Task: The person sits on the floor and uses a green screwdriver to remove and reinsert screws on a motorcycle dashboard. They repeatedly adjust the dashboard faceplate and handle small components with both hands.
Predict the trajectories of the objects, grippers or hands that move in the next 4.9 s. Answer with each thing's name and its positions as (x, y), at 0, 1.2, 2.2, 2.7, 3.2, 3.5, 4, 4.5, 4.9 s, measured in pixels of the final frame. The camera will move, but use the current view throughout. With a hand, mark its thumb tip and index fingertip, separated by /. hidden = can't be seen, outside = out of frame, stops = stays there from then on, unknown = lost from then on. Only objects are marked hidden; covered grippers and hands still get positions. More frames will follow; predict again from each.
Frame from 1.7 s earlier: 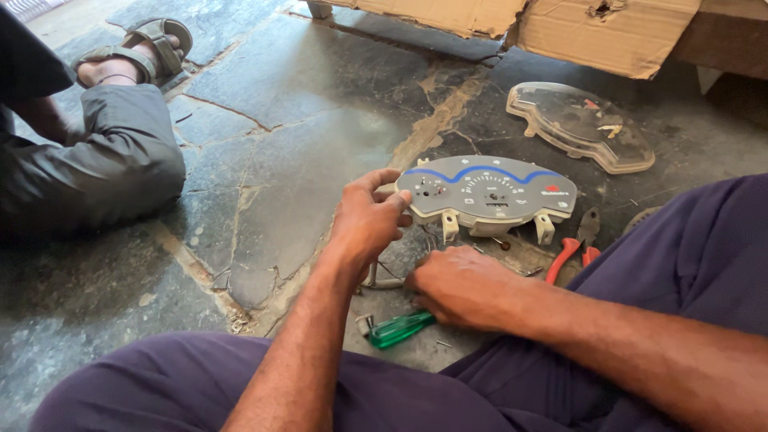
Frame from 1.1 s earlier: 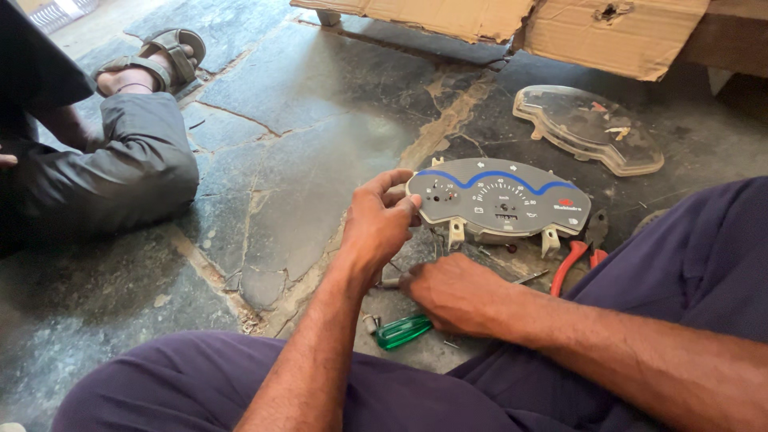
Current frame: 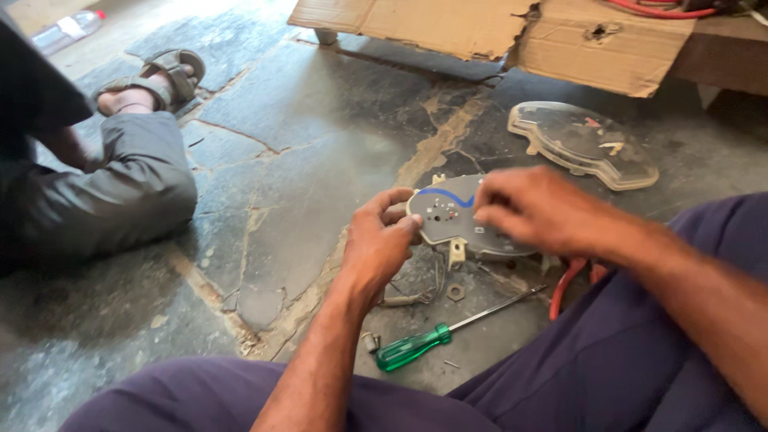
left hand: (417, 219)/(411, 194) (416, 216)/(408, 194) (440, 238)/(405, 191) stops
right hand: (481, 218)/(477, 208) (494, 217)/(497, 210) (493, 220)/(496, 213) (489, 223)/(499, 213) (494, 196)/(506, 195) (498, 221)/(496, 212) (498, 219)/(502, 207) (489, 222)/(499, 212) (495, 226)/(495, 215)

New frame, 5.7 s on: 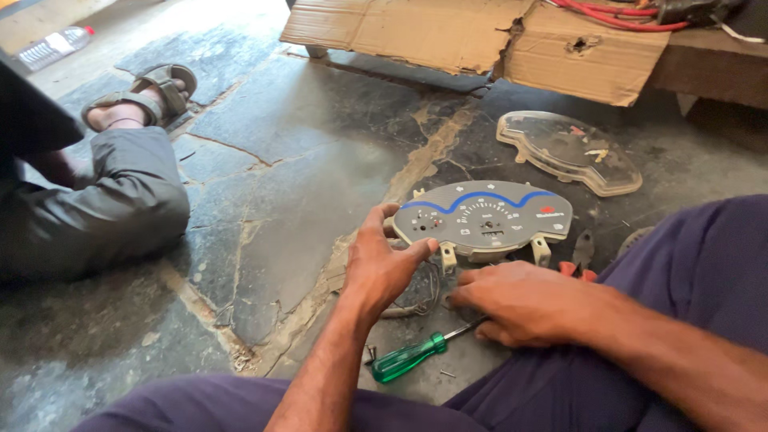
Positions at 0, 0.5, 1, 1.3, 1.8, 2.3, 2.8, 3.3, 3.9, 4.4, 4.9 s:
grey motorcycle dashboard with blue stripe: (482, 218) (474, 217) (474, 219) (473, 219) (478, 224) (455, 215) (451, 216) (446, 214) (451, 219) stops
left hand: (431, 245)/(392, 206) (432, 246)/(392, 207) (432, 247)/(393, 205) (430, 247)/(392, 206) (424, 255)/(393, 214) (406, 255)/(372, 206) (432, 273)/(375, 207) (397, 259)/(366, 230) (381, 237)/(376, 239) stops
right hand: (475, 341)/(450, 310) (485, 224)/(481, 216) (479, 226)/(488, 219) (483, 230)/(484, 221) (522, 185)/(544, 197) (506, 181)/(510, 174) (500, 192)/(504, 172) (512, 190)/(507, 169) stops

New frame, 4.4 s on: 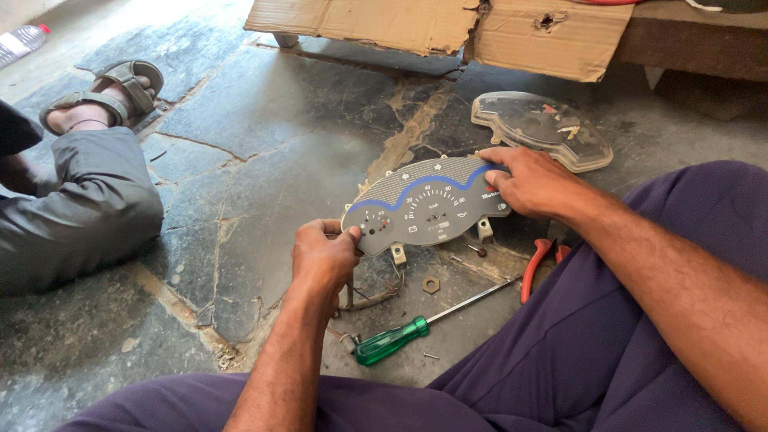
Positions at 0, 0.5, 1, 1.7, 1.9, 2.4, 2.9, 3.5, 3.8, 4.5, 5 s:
grey motorcycle dashboard with blue stripe: (426, 205) (426, 203) (425, 204) (421, 203) (420, 205) (410, 207) (401, 213) (400, 215) (403, 215) (401, 218) (411, 211)
left hand: (357, 227)/(350, 230) (355, 225)/(354, 230) (354, 222)/(355, 228) (358, 218)/(352, 223) (372, 219)/(353, 225) (396, 233)/(322, 215) (393, 238)/(316, 222) (395, 238)/(318, 228) (397, 240)/(316, 228) (396, 241)/(316, 224) (395, 236)/(326, 219)
right hand: (489, 176)/(484, 154) (486, 176)/(483, 153) (481, 177)/(479, 152) (462, 203)/(478, 150) (459, 211)/(476, 151) (445, 219)/(474, 155) (430, 230)/(467, 167) (422, 233)/(417, 218) (420, 228)/(419, 215) (412, 225)/(433, 219) (454, 318)/(441, 297)

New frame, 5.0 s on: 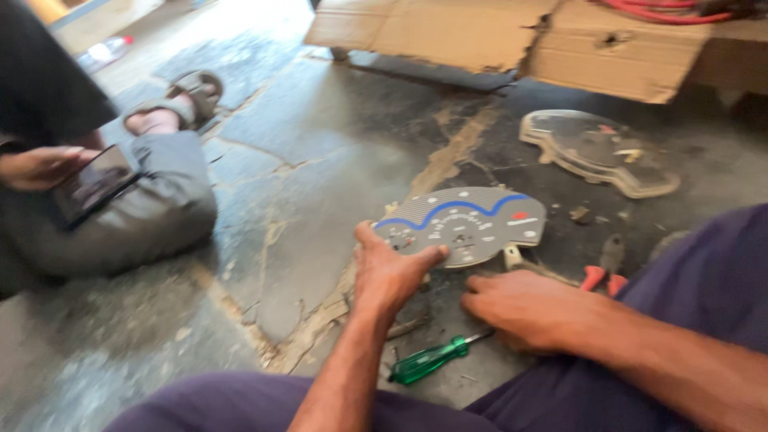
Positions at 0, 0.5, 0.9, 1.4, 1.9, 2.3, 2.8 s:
green-handled screwdriver: (461, 344) (479, 284) (587, 79) (503, 167) (490, 317) (479, 370) (479, 370)
left hand: (442, 252)/(373, 231) (441, 252)/(357, 222) (447, 249)/(359, 219) (452, 240)/(365, 217) (430, 239)/(360, 218) (436, 244)/(365, 222) (449, 265)/(372, 207)
right hand: (499, 339)/(485, 317) (527, 276)/(519, 278) (549, 136)/(544, 116) (477, 205)/(474, 194) (529, 317)/(512, 314) (505, 343)/(498, 334) (461, 240)/(463, 233)

